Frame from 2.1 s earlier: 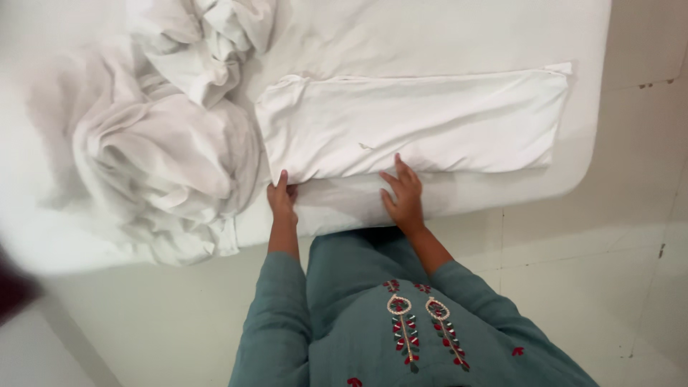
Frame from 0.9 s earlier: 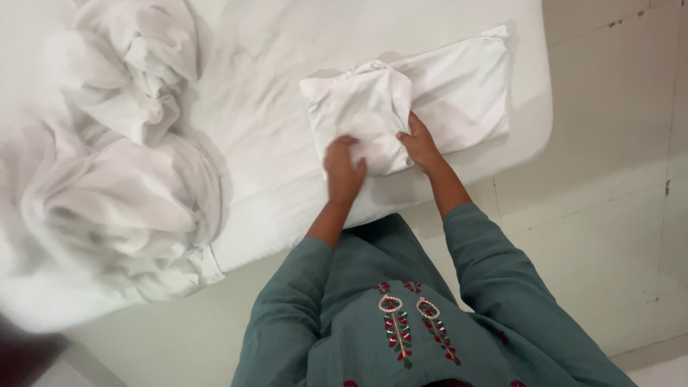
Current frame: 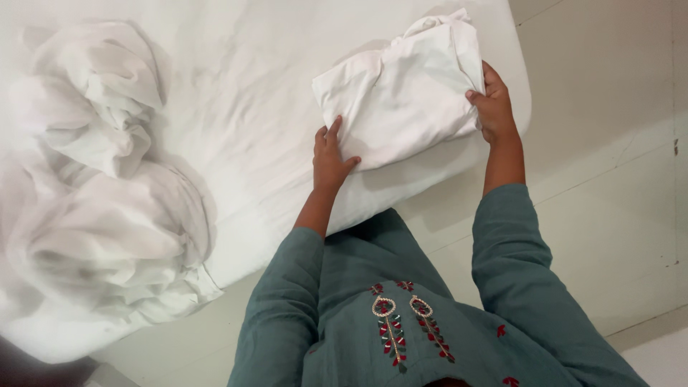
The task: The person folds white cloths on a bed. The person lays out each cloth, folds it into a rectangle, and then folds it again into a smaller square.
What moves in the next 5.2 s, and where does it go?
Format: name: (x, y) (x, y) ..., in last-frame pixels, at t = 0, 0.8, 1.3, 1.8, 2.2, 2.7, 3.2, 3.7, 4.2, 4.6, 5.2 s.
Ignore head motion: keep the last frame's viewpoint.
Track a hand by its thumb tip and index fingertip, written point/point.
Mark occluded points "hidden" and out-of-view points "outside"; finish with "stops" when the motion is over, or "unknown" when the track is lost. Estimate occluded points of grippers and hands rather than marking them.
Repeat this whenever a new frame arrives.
white cloth (pillowcase): (403, 95) (396, 107) (395, 113) (393, 117) (387, 116) (377, 114) (391, 105) (414, 91) (412, 99) (413, 110) (408, 124)
left hand: (359, 161)/(337, 117) (340, 133)/(335, 116) (320, 108)/(310, 91) (309, 98)/(304, 99) (310, 121)/(290, 112) (313, 144)/(287, 133) (353, 144)/(329, 124) (446, 122)/(441, 85) (397, 156)/(405, 98) (411, 91)/(405, 67) (423, 63)/(414, 65)
right hand: (467, 95)/(472, 61) (422, 108)/(422, 88) (348, 209)/(344, 195) (348, 201)/(346, 198) (367, 175)/(367, 171) (409, 154)/(417, 136) (342, 197)/(362, 151) (449, 137)/(453, 114) (436, 144)/(449, 111) (454, 135)/(464, 129) (445, 165)/(451, 154)

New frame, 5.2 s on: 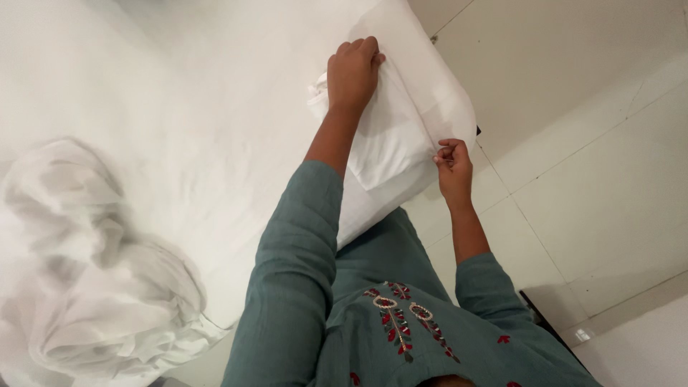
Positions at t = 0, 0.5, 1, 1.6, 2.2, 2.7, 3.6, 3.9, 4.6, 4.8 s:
white cloth (pillowcase): (382, 124) (372, 121) (371, 136) (370, 142) (357, 190) (362, 163) (354, 165) (353, 165) (353, 154) (349, 156)
left hand: (380, 53)/(370, 58) (381, 140)/(386, 126) (383, 153)/(371, 113) (348, 144)/(337, 126) (335, 218)/(339, 219) (333, 185)/(330, 169) (320, 164)/(319, 172) (320, 168)/(297, 161) (369, 169)/(362, 133) (365, 172)/(333, 129)
right hand: (436, 157)/(440, 144) (419, 156)/(425, 147) (351, 146)/(354, 110) (372, 129)/(374, 88) (389, 215)/(390, 213) (395, 176)/(393, 169) (385, 143)/(396, 141) (381, 142)/(399, 126) (351, 171)/(353, 135) (348, 173)/(353, 134)

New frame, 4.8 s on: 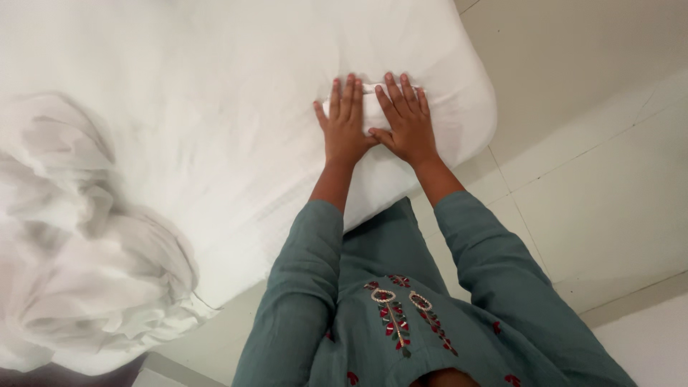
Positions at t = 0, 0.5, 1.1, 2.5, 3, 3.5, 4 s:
white cloth (pillowcase): (374, 110) (370, 109) (381, 140) (427, 102) stops
left hand: (384, 134)/(357, 84) (382, 122)/(359, 75) (369, 145)/(359, 120) (274, 377)/(234, 357) outside outside outside
right hand: (368, 132)/(378, 90) (368, 115)/(380, 72) (390, 139)/(397, 115) (263, 369)/(245, 358) outside outside outside

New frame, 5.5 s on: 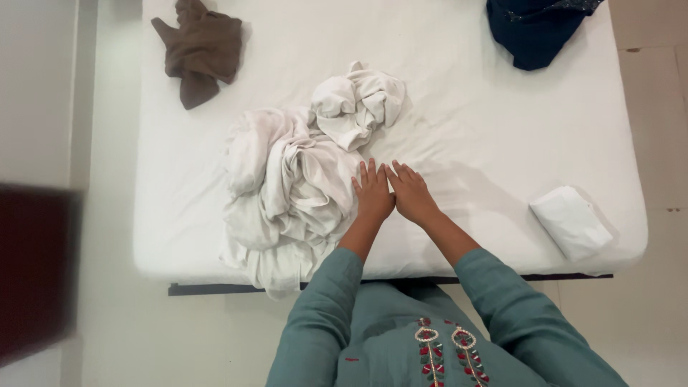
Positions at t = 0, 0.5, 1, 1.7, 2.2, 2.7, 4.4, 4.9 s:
white cloth (pillowcase with flap): (357, 104) (357, 104) (363, 104) (371, 131) (400, 164) (468, 252) (596, 215) (466, 180)
left hand: (396, 195)/(382, 164) (378, 176)/(371, 153) (375, 162)/(362, 142) (397, 217)/(395, 190) (418, 207)/(402, 184) (444, 223)/(448, 218) (384, 215)/(381, 212) (319, 176)/(317, 169)
right hand: (397, 193)/(387, 166) (392, 179)/(382, 159) (398, 178)/(382, 157) (400, 189)/(390, 179) (420, 203)/(423, 194) (479, 226)/(486, 220) unknown

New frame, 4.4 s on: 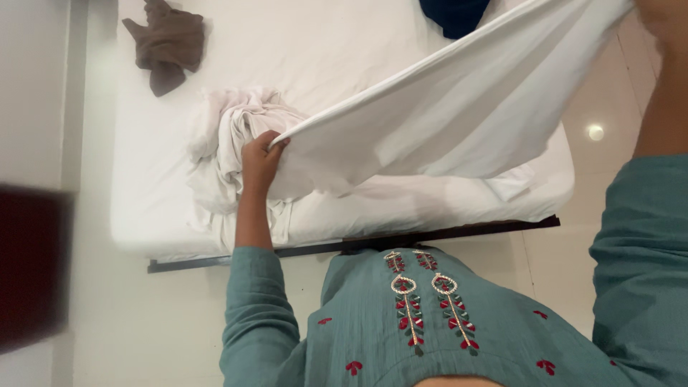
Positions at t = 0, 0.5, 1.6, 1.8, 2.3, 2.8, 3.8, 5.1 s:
white cloth (pillowcase with flap): (451, 118) (350, 106) (377, 180) (381, 185) (391, 183) (399, 193) (398, 207) (417, 187)
left hand: (285, 141)/(283, 140) (221, 108)/(217, 101) (405, 285)/(406, 278) (413, 287)/(410, 278) (395, 282)/(395, 276) (316, 248)/(305, 232) (313, 259)/(309, 259) (317, 264)/(318, 248)

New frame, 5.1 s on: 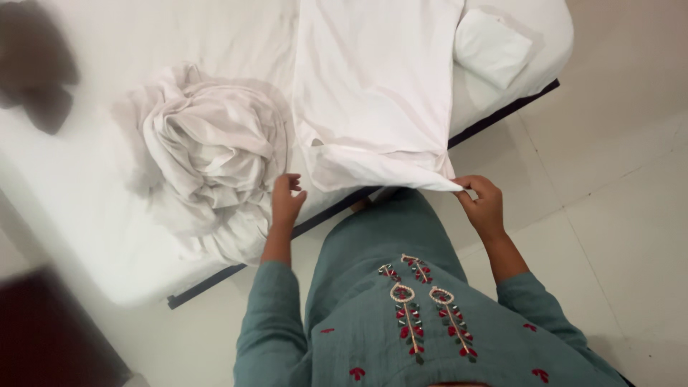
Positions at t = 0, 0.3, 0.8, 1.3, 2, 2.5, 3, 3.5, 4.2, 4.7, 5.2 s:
white cloth (pillowcase with flap): (376, 75) (379, 74) (377, 84) (378, 93) (369, 114) (360, 126) (357, 107) (357, 94) (358, 93) (354, 95) (362, 115)
left hand: (305, 195)/(299, 178) (324, 179)/(312, 175) (297, 179)/(290, 174) (297, 213)/(297, 193) (274, 232)/(272, 227) (263, 211)/(258, 211) (274, 99)/(268, 100) (274, 55)/(270, 56) (277, 47)/(276, 52) (277, 93)/(260, 79) (287, 182)/(279, 180)
right hand: (456, 191)/(456, 184) (458, 188)/(459, 180) (457, 195)/(460, 189) (460, 198)/(463, 195) (458, 222)/(462, 216) (460, 199)/(461, 191) (454, 103)/(456, 102) (447, 49)/(446, 45) (440, 30)/(438, 24) (445, 85)/(447, 72) (432, 169)/(435, 168)

